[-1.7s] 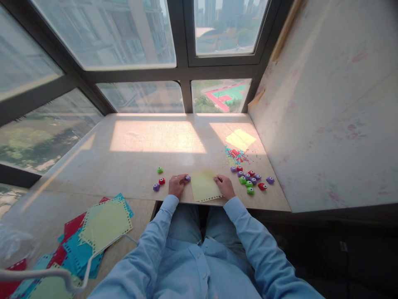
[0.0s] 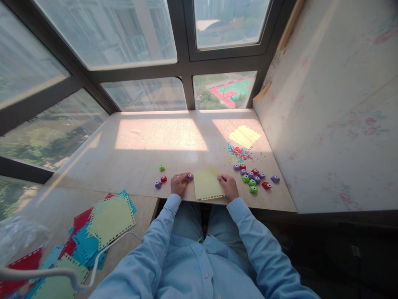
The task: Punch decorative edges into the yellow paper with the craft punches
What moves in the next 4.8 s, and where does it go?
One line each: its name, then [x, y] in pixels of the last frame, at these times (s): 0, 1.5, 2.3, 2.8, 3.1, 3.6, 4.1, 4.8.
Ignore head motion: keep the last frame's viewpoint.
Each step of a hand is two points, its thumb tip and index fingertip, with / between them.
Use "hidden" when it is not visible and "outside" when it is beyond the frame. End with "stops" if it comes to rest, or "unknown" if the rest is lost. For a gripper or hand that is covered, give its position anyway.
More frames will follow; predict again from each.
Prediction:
right hand: [219, 177]/[216, 179] [216, 175]/[218, 172] [209, 183]/[207, 177] stops

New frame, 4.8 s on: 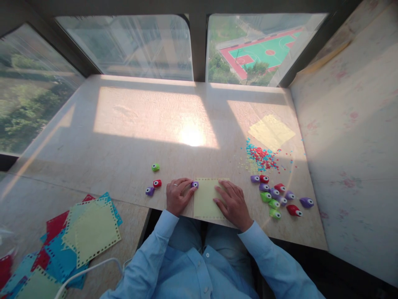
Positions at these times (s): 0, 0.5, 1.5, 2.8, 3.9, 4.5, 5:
purple craft punch: [195, 184] [194, 185] [195, 184] [194, 183] [192, 189] [190, 188] [158, 175]
left hand: [194, 187]/[193, 182] [186, 179]/[190, 178] [197, 176]/[190, 180] [198, 175]/[191, 183] [188, 188]/[191, 187] [191, 193]/[189, 186] [157, 177]/[158, 172]
right hand: [217, 199]/[215, 187] [230, 193]/[227, 186] [236, 192]/[231, 190] [229, 193]/[225, 193] [232, 193]/[228, 192] stops

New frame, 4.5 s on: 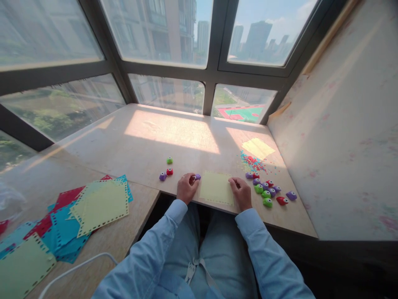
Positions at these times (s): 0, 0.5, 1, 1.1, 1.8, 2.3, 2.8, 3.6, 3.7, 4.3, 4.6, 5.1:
purple craft punch: [197, 177] [172, 163] [169, 165] stops
green craft punch: [259, 189] [259, 189] [259, 189] [259, 189] [258, 187] [250, 187] [236, 181] [236, 180] [236, 179] [232, 177] stops
left hand: [197, 181]/[195, 176] [171, 165]/[172, 162] [168, 165]/[169, 161] [170, 161]/[171, 158] [226, 193]/[224, 183] [226, 194]/[224, 183] [227, 193]/[225, 185] stops
right hand: [231, 180]/[229, 181] [230, 180]/[229, 181] [231, 179]/[230, 181] [231, 179]/[229, 180] [259, 187]/[258, 184] [252, 189]/[250, 186] [239, 182]/[236, 178] [239, 180]/[236, 176] [238, 180]/[236, 176] [233, 179]/[232, 176] [233, 179]/[231, 176] [234, 181]/[233, 179]

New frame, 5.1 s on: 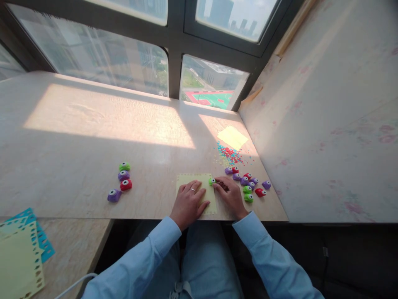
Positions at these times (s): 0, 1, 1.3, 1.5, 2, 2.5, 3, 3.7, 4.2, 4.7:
green craft punch: [212, 181] [212, 180] [211, 180] [211, 180] [212, 181] [211, 181] [213, 182] [214, 182] [219, 180] [223, 176]
right hand: [215, 183]/[214, 180] [215, 182]/[213, 179] [215, 183]/[213, 179] [216, 183]/[213, 179] [221, 177]/[222, 176] [210, 178]/[217, 177] [215, 180]/[217, 178] [214, 180]/[217, 179] [220, 182]/[218, 177] [220, 175]/[224, 176]

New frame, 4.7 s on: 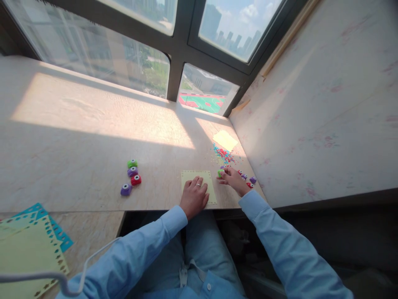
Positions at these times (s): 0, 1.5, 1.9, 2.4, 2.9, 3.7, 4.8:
yellow paper sheet: [198, 187] [201, 193] [201, 193] [202, 191] [197, 197] [208, 192] [208, 193]
green craft punch: [221, 173] [194, 176] [175, 173] [178, 177] [179, 177] [182, 176] [183, 177]
left hand: [208, 194]/[207, 186] [198, 179]/[197, 177] [176, 176]/[182, 173] [176, 180]/[184, 178] [176, 180]/[183, 178] [175, 177]/[187, 174] [175, 177]/[187, 174]
right hand: [219, 172]/[221, 172] [208, 180]/[201, 179] [215, 188]/[216, 184] [217, 188]/[218, 184] [209, 184]/[208, 184] [216, 177]/[212, 176] [213, 178]/[210, 177]

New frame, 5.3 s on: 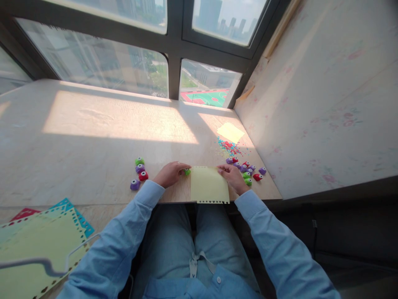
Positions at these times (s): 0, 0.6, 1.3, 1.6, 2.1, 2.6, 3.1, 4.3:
yellow paper sheet: [210, 184] [208, 184] [203, 183] [200, 184] [202, 183] [203, 183] [204, 181] hidden
left hand: [180, 172]/[191, 169] [179, 172]/[191, 169] [184, 172]/[191, 169] [187, 173]/[191, 169] [186, 173]/[187, 169] [186, 175]/[189, 172] stops
right hand: [217, 170]/[215, 169] [216, 171]/[214, 170] [213, 169]/[212, 169] [213, 169]/[213, 162] [203, 186]/[200, 176] [201, 187]/[200, 175] [204, 184]/[202, 172] unknown

